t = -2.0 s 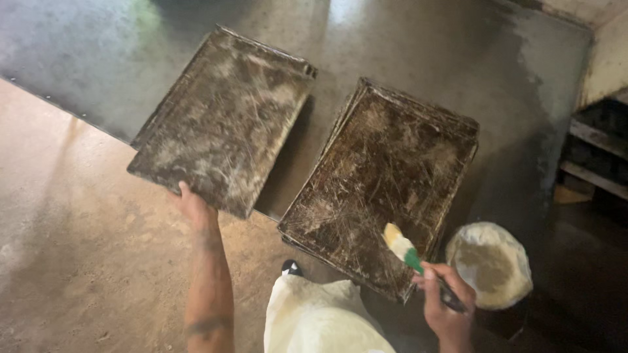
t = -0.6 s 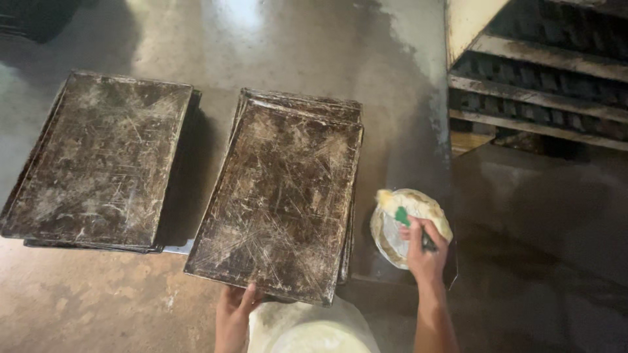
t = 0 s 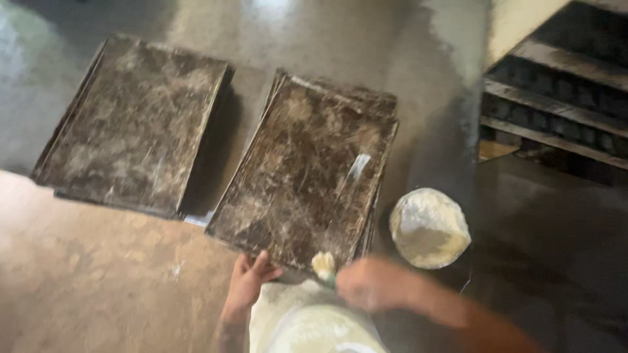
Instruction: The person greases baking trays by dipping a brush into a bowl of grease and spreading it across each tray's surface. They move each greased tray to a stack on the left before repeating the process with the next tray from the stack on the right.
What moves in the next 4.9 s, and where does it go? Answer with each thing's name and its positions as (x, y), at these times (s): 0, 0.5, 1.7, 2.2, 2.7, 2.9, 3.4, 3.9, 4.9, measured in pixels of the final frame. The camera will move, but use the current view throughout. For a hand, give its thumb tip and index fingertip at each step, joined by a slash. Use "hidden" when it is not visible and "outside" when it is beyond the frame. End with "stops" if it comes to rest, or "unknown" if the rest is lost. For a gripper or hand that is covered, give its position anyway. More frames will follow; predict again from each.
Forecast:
green-handled pastry brush: (330, 276) (303, 221) (265, 154) (367, 134) (345, 230) (381, 235) (339, 250) (339, 271) (426, 202)
dark scratched baking tray: (306, 179) (304, 178) (317, 183) (302, 180) (287, 191) (264, 187) (144, 146) (142, 121) (143, 125)
dark scratched baking tray: hidden hidden hidden hidden hidden (318, 174) (318, 174) (318, 174) (332, 180)
left hand: (263, 252)/(265, 246) (261, 255)/(267, 248) (270, 259)/(275, 251) (266, 258)/(270, 253) (237, 248)/(225, 233) (205, 239)/(192, 232) (100, 210)/(79, 210) (133, 209)/(119, 214) (294, 267)/(284, 252)
right hand: (349, 279)/(353, 276) (314, 240)/(316, 241) (259, 184)/(262, 182) (359, 131)/(364, 132) (365, 242)/(356, 241) (404, 242)/(392, 236) (352, 256)/(346, 253) (358, 284)/(347, 275) (439, 213)/(440, 204)

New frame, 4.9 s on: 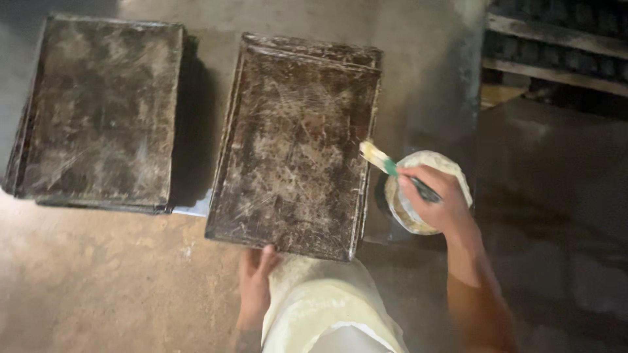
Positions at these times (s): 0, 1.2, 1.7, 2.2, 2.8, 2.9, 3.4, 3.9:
green-handled pastry brush: (391, 168) (294, 177) (222, 225) (218, 170) (289, 239) (282, 263) (364, 214) (292, 239)
dark scratched baking tray: (296, 154) (292, 158) (292, 155) (296, 159) (284, 152) (282, 155) (196, 179) (102, 137)
left hand: (268, 249)/(258, 235) (248, 241)/(248, 227) (250, 242)/(252, 230) (252, 243)/(256, 235) (245, 243)/(248, 234) (239, 243)/(246, 236) (134, 257)/(117, 246) (69, 213)/(50, 217)
right hand: (405, 178)/(405, 168) (311, 183)/(310, 185) (236, 227)/(236, 222) (224, 201)/(227, 196) (291, 257)/(291, 252) (299, 275)/(300, 269) (385, 226)/(378, 215) (307, 249)/(304, 239)

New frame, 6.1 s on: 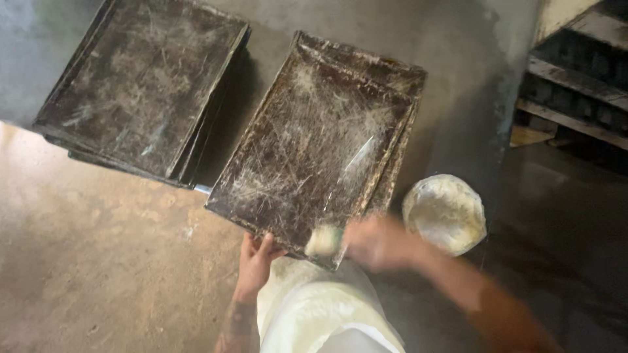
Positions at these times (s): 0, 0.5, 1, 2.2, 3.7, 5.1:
green-handled pastry brush: (334, 239) (286, 252) (269, 184) (329, 184) (346, 251) (363, 201)
dark scratched baking tray: (315, 160) (309, 155) (307, 162) (305, 161) (137, 84) (137, 84)
left hand: (269, 234)/(264, 222) (268, 239)/(269, 223) (267, 241)/(269, 231) (265, 240)/(266, 226) (150, 185)/(145, 183) (276, 228)/(278, 221)
right hand: (352, 252)/(352, 249) (305, 264)/(307, 260) (275, 213)/(277, 210) (328, 210)/(330, 206) (371, 263)/(356, 256) (378, 216)/(379, 219)

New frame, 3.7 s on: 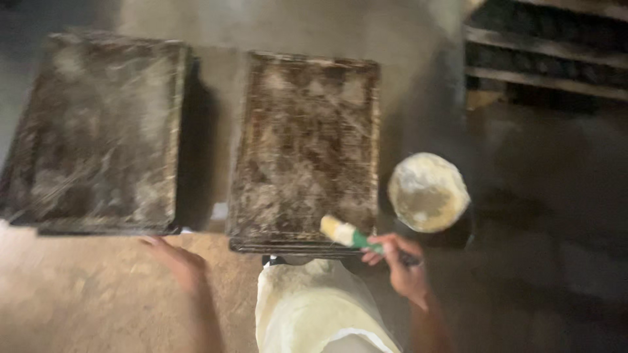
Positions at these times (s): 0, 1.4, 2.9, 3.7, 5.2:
green-handled pastry brush: (360, 240) (361, 191) (271, 148) (309, 259) (389, 227)
dark scratched baking tray: (307, 152) (314, 159) (317, 173) (315, 165) (131, 139)
left hand: (148, 236)/(140, 237) (285, 242)/(284, 234) (298, 259)/(297, 248) (278, 253)/(293, 246) (211, 253)/(213, 248)
right hand: (386, 243)/(370, 242) (379, 200)/(380, 203) (268, 178)/(271, 176) (318, 268)/(322, 263) (408, 239)/(398, 233)

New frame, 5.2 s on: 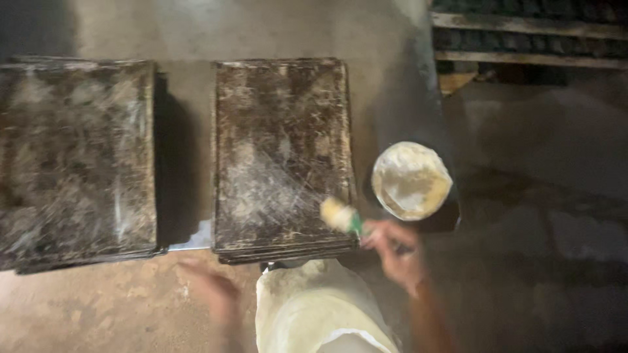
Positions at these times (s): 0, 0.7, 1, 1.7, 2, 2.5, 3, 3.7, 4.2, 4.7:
green-handled pastry brush: (355, 225) (428, 160) (372, 145) (343, 114) (296, 238) (254, 239) (236, 151) (304, 250) (384, 189) (360, 208)
dark scratched baking tray: (283, 155) (294, 152) (297, 165) (283, 165) (289, 162) (288, 164) (295, 166) (283, 159) (240, 191) (98, 176)
left hand: (184, 267)/(189, 260) (274, 245)/(230, 240) (284, 254)/(266, 247) (265, 256)/(265, 249) (267, 253)/(269, 246) (269, 255)/(268, 245) (274, 255)/(275, 250) (270, 257)/(275, 253) (194, 260)/(175, 249) (68, 257)/(45, 259)
right hand: (374, 235)/(365, 229) (417, 150)/(419, 145) (387, 154)/(383, 146) (345, 128)/(348, 129) (317, 239)/(321, 235) (266, 244)/(267, 241) (244, 179)/(247, 176) (316, 263)/(314, 260) (413, 196)/(395, 188) (380, 205)/(372, 203)

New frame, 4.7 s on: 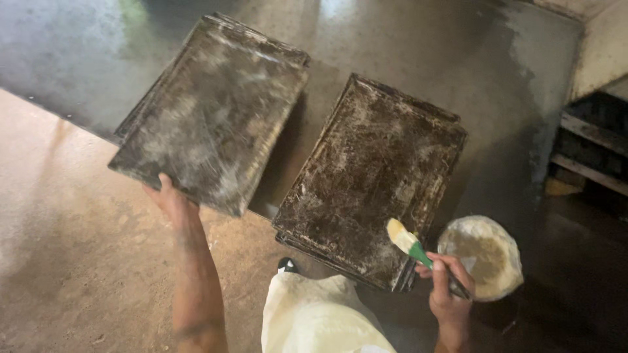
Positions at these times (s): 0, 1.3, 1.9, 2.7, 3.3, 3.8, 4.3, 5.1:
green-handled pastry brush: (418, 253) (514, 251) (442, 182) (365, 259) (333, 221) (298, 218) (373, 191) (408, 250)
dark scratched baking tray: (211, 123) (204, 110) stops
dark scratched baking tray: (371, 184) (371, 184) (365, 178) (370, 183) (373, 185) (375, 186) (368, 185) (292, 194)
left hand: (163, 173)/(147, 167) (295, 249)/(277, 225) (330, 253)/(287, 234) (329, 257)/(286, 236) (331, 260)/(287, 239) (332, 262)/(304, 237) (331, 261)/(287, 236) (229, 238)/(218, 227)
right hand: (440, 260)/(431, 254) (510, 242)/(512, 238) (443, 199)/(441, 201) (385, 278)/(387, 273) (351, 222)/(353, 221) (304, 229)/(308, 226) (363, 219)/(368, 214) (430, 262)/(417, 256)

